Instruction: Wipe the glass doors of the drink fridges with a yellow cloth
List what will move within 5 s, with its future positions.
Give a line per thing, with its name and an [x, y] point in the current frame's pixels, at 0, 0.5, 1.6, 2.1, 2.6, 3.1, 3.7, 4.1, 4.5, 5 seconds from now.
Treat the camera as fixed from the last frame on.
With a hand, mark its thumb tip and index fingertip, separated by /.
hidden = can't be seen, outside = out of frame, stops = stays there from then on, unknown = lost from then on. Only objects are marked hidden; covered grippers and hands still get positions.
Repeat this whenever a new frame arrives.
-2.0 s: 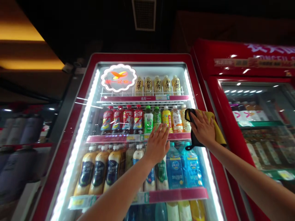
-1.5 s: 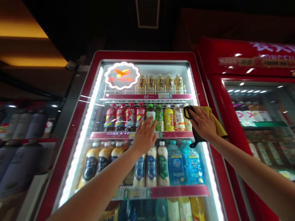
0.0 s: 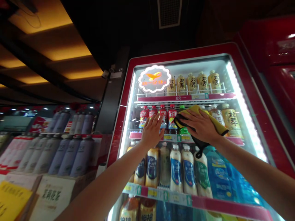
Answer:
yellow cloth with black trim: [200, 124] [176, 121] [148, 119] [141, 116] [134, 110] [130, 119] [128, 138] [130, 159] [128, 135] [150, 132]
left hand: [162, 129]/[163, 116] [147, 132]/[148, 120] [127, 133]/[127, 122] [123, 136]/[124, 125] [119, 141]/[121, 129] [117, 148]/[119, 136] [104, 156]/[111, 144] [102, 171]/[109, 157] [112, 162]/[116, 148] [122, 144]/[123, 132]
right hand: [186, 125]/[179, 119] [166, 122]/[161, 115] [138, 120]/[136, 113] [130, 116]/[129, 110] [122, 108]/[122, 101] [119, 123]/[116, 117] [116, 145]/[111, 139] [117, 166]/[111, 158] [117, 139]/[115, 131] [137, 128]/[138, 119]

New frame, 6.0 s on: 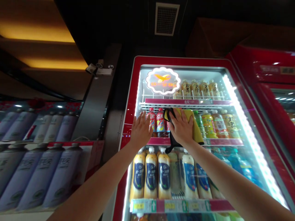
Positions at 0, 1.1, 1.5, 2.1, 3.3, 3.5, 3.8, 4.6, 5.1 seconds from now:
yellow cloth with black trim: [183, 126] [202, 120] [214, 123] [217, 119] [256, 119] [266, 130] [279, 152] [292, 177] outside
left hand: [151, 125]/[151, 115] [175, 124]/[174, 114] [179, 126]/[179, 115] [198, 127]/[198, 116] [232, 135]/[238, 120] [239, 144]/[247, 130] [249, 156]/[257, 139] [266, 188]/[272, 169] [270, 207]/[270, 183]
right hand: [170, 120]/[168, 111] [191, 116]/[189, 107] [202, 116]/[201, 108] [207, 115]/[204, 106] [241, 116]/[238, 106] [248, 126]/[244, 115] [259, 149]/[252, 136] [272, 173]/[263, 158] [288, 208]/[273, 192]

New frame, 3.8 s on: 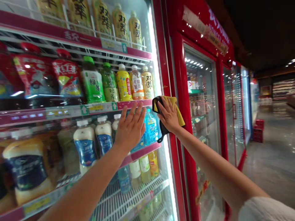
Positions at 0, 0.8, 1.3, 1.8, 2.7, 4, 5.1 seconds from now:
yellow cloth with black trim: [169, 114] [172, 130] [176, 147] [178, 162] [223, 179] [212, 167] [226, 116]
left hand: [144, 124]/[149, 106] [151, 147]/[154, 133] [150, 160]/[151, 145] [153, 176]/[155, 159] [190, 169]/[190, 154] [192, 151]/[182, 148] [218, 132]/[217, 124]
right hand: [158, 114]/[156, 103] [162, 131]/[160, 120] [164, 152]/[159, 145] [171, 163]/[166, 154] [219, 170]/[213, 159] [210, 159]/[205, 149] [219, 117]/[216, 115]

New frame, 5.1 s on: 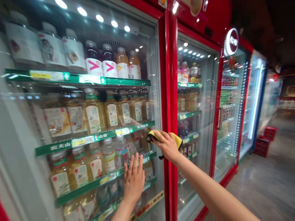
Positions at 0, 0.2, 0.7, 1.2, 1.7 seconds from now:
yellow cloth with black trim: [168, 142] [174, 125] [181, 138] [198, 141] [223, 174]
red-framed glass fridge door with yellow sticker strip: [94, 132] [94, 132] [94, 132] [108, 163] [113, 201]
left hand: [144, 169]/[142, 156] [151, 162]/[153, 149] [167, 149]/[167, 141] [177, 145]/[174, 142] outside/[219, 212]
right hand: [155, 141]/[150, 137] [162, 127]/[157, 124] [180, 134]/[173, 131] [196, 137]/[189, 128] [214, 167]/[200, 153]

